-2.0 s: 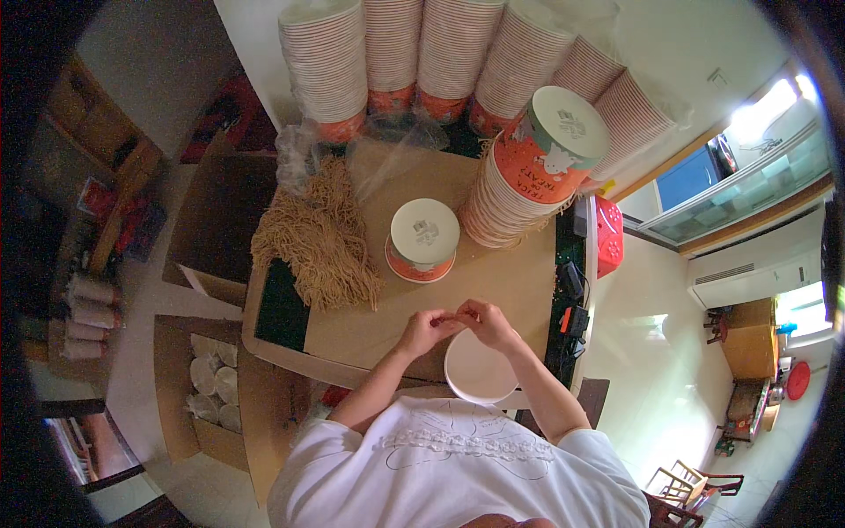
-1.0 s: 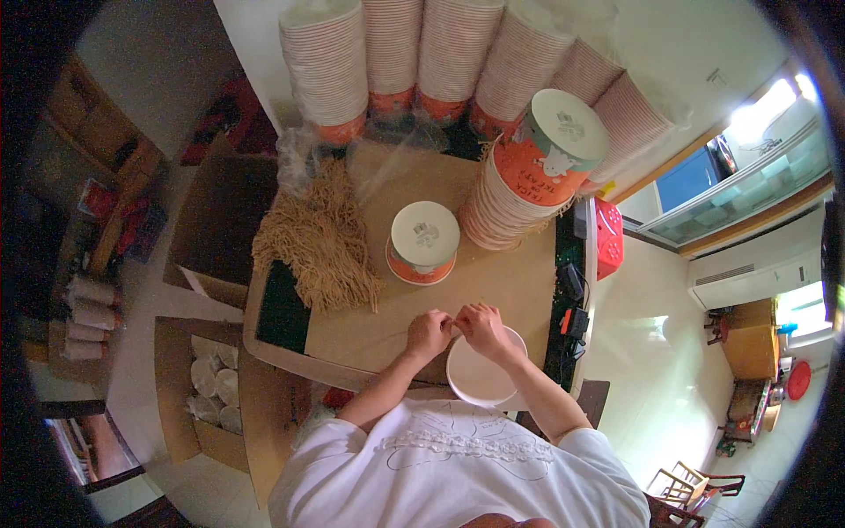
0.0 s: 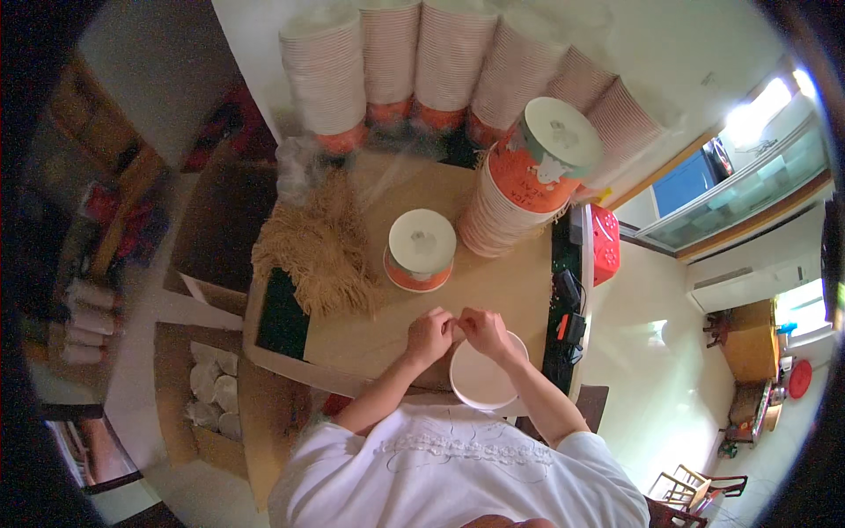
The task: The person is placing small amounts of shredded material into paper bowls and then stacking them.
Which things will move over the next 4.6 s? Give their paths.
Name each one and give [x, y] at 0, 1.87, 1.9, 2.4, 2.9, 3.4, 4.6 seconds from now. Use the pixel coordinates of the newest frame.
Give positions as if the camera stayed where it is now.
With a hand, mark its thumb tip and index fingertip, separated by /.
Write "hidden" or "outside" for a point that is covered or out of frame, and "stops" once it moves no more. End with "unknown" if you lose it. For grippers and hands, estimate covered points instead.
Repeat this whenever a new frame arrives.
left hand: [451, 321]/[449, 320] [456, 330]/[463, 308] [458, 330]/[464, 310] [458, 330]/[457, 327] stops

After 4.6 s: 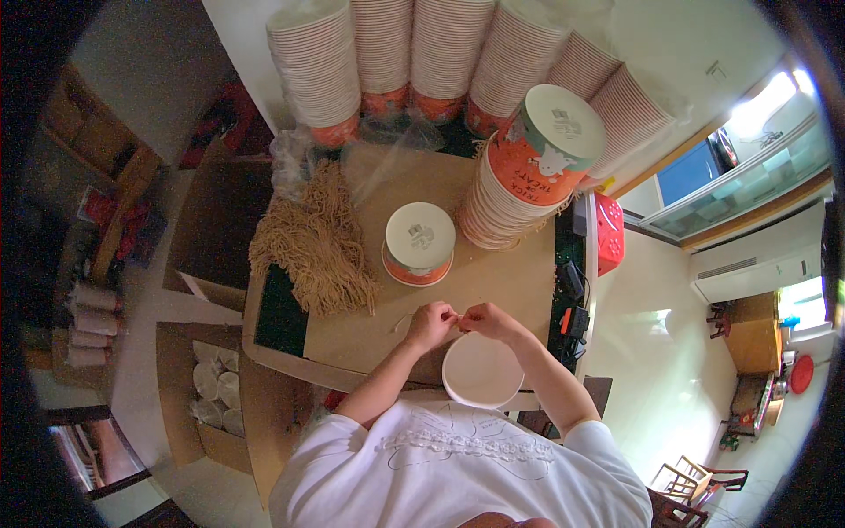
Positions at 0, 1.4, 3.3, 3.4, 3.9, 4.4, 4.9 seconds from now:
piece of tan twine: [457, 318] [452, 321] [456, 317] [455, 317] [455, 319] [497, 294] [569, 339]
left hand: [454, 318]/[452, 318] [447, 323]/[442, 324] [471, 323]/[465, 318] [472, 326]/[467, 320] [471, 336]/[469, 334] [470, 333]/[471, 329] [493, 314]/[494, 313]
right hand: [460, 324]/[462, 329] [471, 319]/[473, 323] [472, 308]/[473, 314] [472, 308]/[472, 314] [471, 308]/[472, 314] [504, 292]/[500, 292] [595, 323]/[594, 317]

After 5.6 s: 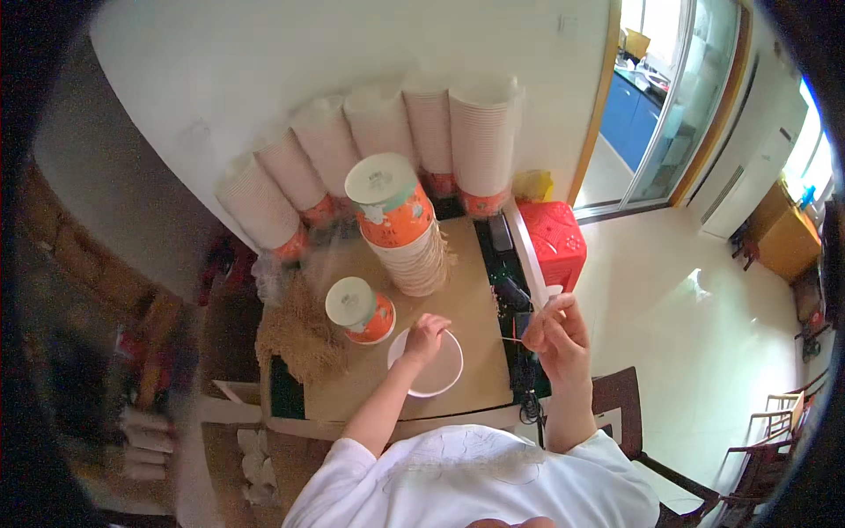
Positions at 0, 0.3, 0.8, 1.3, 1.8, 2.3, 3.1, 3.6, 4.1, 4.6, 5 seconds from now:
paper bucket with white interior: [426, 362] [428, 358] [428, 358] [428, 358] [428, 358] [429, 365] [444, 360] [454, 348] [463, 354] [454, 357] [457, 378]
piece of tan twine: [519, 339] [503, 321] [472, 333] [424, 356] [412, 359] [396, 370] [408, 364] [413, 361] [422, 356] [421, 357] [423, 346]
left hand: [442, 331]/[448, 325] [485, 342]/[487, 319] [468, 337]/[468, 334] [423, 350]/[420, 360] [384, 360]/[389, 371] [390, 376]/[391, 365] [403, 368]/[405, 363] [411, 358]/[413, 358] [412, 354]/[418, 356] [417, 352]/[419, 353] [415, 341]/[418, 341]
right hand: [550, 322]/[549, 312] [524, 326]/[523, 317] [479, 339]/[481, 331] [430, 359]/[430, 356] [412, 360]/[414, 358] [402, 366]/[405, 364] [412, 365]/[415, 362] [422, 375]/[420, 365] [422, 352]/[423, 349] [423, 393]/[417, 387] [424, 344]/[429, 343]

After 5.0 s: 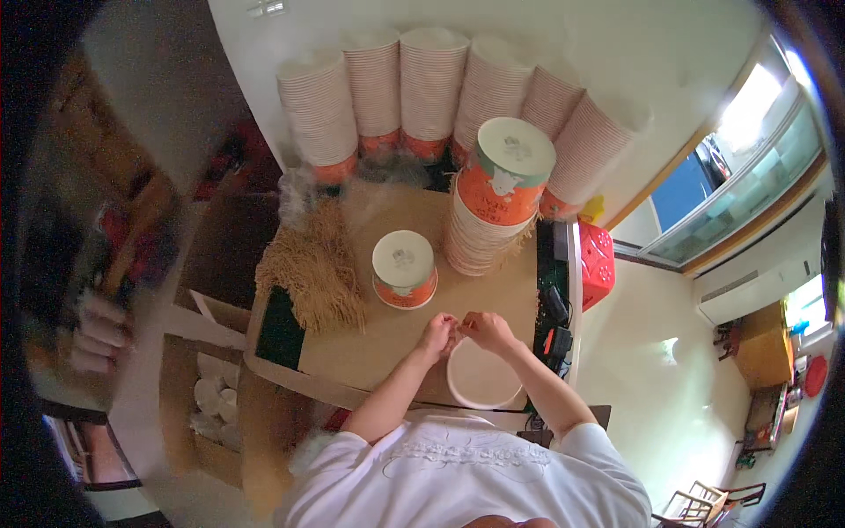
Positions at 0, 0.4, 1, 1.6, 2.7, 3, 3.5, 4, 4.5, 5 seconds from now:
paper bucket with white interior: [485, 371] [482, 376] [479, 378] [478, 380] [472, 381] stops
left hand: [450, 319]/[454, 320] [466, 327]/[468, 325] [469, 330]/[468, 331] [466, 332]/[462, 337] [458, 341]/[457, 339] [459, 340]/[458, 338] [452, 334]/[457, 338] stops

